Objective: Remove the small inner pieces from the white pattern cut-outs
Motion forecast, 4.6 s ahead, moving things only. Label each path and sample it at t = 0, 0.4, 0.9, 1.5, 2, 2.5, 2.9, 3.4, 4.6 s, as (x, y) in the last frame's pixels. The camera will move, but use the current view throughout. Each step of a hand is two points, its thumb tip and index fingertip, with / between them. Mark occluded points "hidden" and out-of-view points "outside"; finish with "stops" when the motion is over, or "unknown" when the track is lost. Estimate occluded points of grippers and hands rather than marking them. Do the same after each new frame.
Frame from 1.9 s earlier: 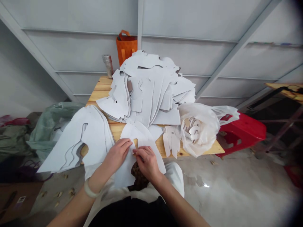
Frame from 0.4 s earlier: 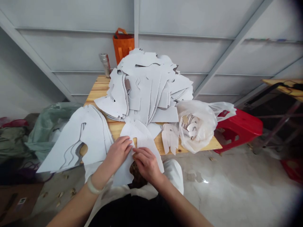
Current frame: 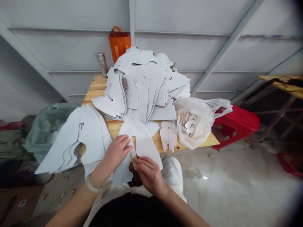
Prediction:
white shoe-upper cut-out: (136, 143) (136, 143) (136, 144) (136, 145) (136, 144) (137, 144) (137, 143) (137, 143) (74, 135)
brown backing paper strip: (134, 162) (134, 164) (134, 165) (138, 164) (141, 164) hidden hidden hidden hidden
left hand: (130, 144)/(131, 142) (131, 148)/(131, 142) (131, 155)/(137, 153) (132, 157)/(136, 158) (131, 157)/(138, 156) (131, 157)/(136, 160) (134, 156)/(133, 159) (133, 147)/(136, 137) (61, 123)/(65, 118)
right hand: (138, 167)/(132, 170) (139, 174)/(135, 178) (138, 174)/(138, 178) (142, 172)/(140, 175) (150, 168)/(144, 170) (144, 167)/(149, 177) (146, 167)/(146, 177) (139, 156)/(137, 147) (133, 120)/(134, 117)

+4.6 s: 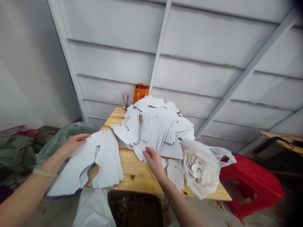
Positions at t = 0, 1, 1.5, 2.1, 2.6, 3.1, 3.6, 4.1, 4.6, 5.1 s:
stack of white shoe-upper cut-outs: (130, 127) (146, 108) (178, 159) (183, 189) outside (151, 193) (147, 190) (144, 171) stops
white shoe-upper cut-out: hidden hidden (126, 135) (127, 130) (142, 174) hidden hidden hidden hidden hidden
small U-shaped adhesive patch: hidden hidden hidden hidden hidden hidden hidden hidden (170, 179) (158, 185)
left hand: (88, 141)/(90, 137) (91, 149)/(94, 144) (99, 143)/(102, 141) (122, 116)/(122, 116) (148, 143)/(148, 143) unknown
right hand: (144, 151)/(144, 149) (171, 96)/(173, 95) (184, 125)/(181, 123) (188, 168)/(181, 164) (192, 181)/(183, 177) (142, 154)/(138, 152) (147, 155)/(143, 148) (170, 182)/(173, 181) (174, 171)/(174, 169) (163, 187)/(163, 192)

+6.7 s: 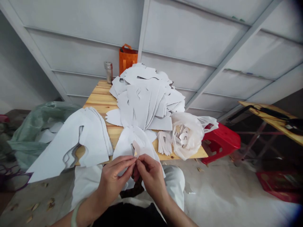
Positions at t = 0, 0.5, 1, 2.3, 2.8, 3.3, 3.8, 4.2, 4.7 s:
small U-shaped adhesive patch: (136, 149) (137, 152) (136, 163) (138, 163) (133, 174) (143, 173) (137, 172) (136, 168) (134, 161)
brown backing paper scrap: hidden hidden (140, 158) (145, 158) (138, 165) (147, 161) (137, 163) hidden hidden
left hand: (132, 163)/(138, 162) (134, 162)/(136, 164) (128, 158)/(127, 160) (124, 155)/(129, 163) (126, 171)/(124, 172) (132, 170)/(129, 171) (133, 170)/(131, 174) (132, 167)/(124, 161) (128, 155)/(123, 154)
right hand: (135, 160)/(135, 168) (138, 164)/(137, 169) (143, 160)/(144, 163) (144, 161)/(144, 169) (143, 166)/(144, 177) (146, 176)/(152, 170) (148, 171)/(142, 169) (144, 167)/(143, 169) (139, 163)/(144, 149)

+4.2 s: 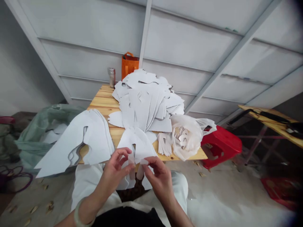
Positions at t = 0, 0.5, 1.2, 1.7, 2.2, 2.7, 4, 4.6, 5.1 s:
small U-shaped adhesive patch: (137, 165) (135, 159) (135, 155) stops
left hand: (133, 164)/(126, 159) (129, 153)/(125, 153) (130, 151)/(128, 149) (128, 146)/(132, 144) (128, 146)/(132, 144) (128, 147)/(132, 145) (129, 147)/(132, 146) (128, 148)/(131, 145) (135, 159)/(131, 157)
right hand: (144, 164)/(144, 166) (140, 161)/(145, 148) (141, 150)/(143, 148) (141, 148)/(139, 144) (141, 148)/(139, 144) (141, 148)/(138, 145) (141, 148)/(136, 144) (139, 144)/(130, 143) (138, 145)/(131, 143)

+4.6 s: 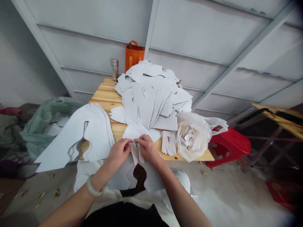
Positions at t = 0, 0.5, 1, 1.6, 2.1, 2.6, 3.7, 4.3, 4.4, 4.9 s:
brown backing paper strip: hidden hidden hidden hidden hidden (142, 160) (147, 150) (150, 151) (151, 152) (153, 153)
left hand: (130, 145)/(133, 143) (137, 157)/(133, 156) (130, 148)/(133, 149) (127, 151)/(133, 149) (129, 152)/(134, 151) (130, 155)/(134, 155) (133, 156)/(136, 157) (132, 156)/(135, 156) (133, 156)/(135, 157) (133, 157)/(135, 159)
right hand: (141, 142)/(132, 140) (141, 143)/(133, 140) (144, 153)/(140, 149) (140, 161)/(133, 160) (139, 163)/(138, 167) (146, 160)/(146, 163) (150, 149)/(149, 150) (139, 160)/(140, 163) (140, 160)/(142, 163) (149, 153)/(152, 158)

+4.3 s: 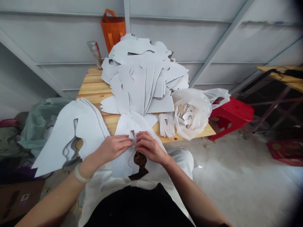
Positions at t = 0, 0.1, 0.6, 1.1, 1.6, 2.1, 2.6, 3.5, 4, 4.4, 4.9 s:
brown backing paper strip: (145, 138) (146, 138) (149, 139) (149, 139) (149, 140) (142, 141) (138, 140) hidden hidden hidden hidden
left hand: (129, 145)/(132, 145) (129, 146)/(133, 146) (129, 147)/(132, 148) (129, 148)/(133, 152) (128, 150)/(132, 153) (126, 141)/(133, 139) (130, 139)/(136, 136) (130, 140)/(136, 137) (129, 139)/(135, 134) (131, 141)/(138, 138) (131, 141)/(138, 139)
right hand: (136, 148)/(137, 151) (136, 149)/(139, 151) (144, 140)/(148, 144) (141, 141)/(149, 145) (141, 142)/(149, 145) (141, 143)/(143, 144) (141, 140)/(142, 146) (137, 140)/(143, 148) (138, 142)/(140, 148) (142, 148)/(136, 154) (141, 151)/(137, 158)

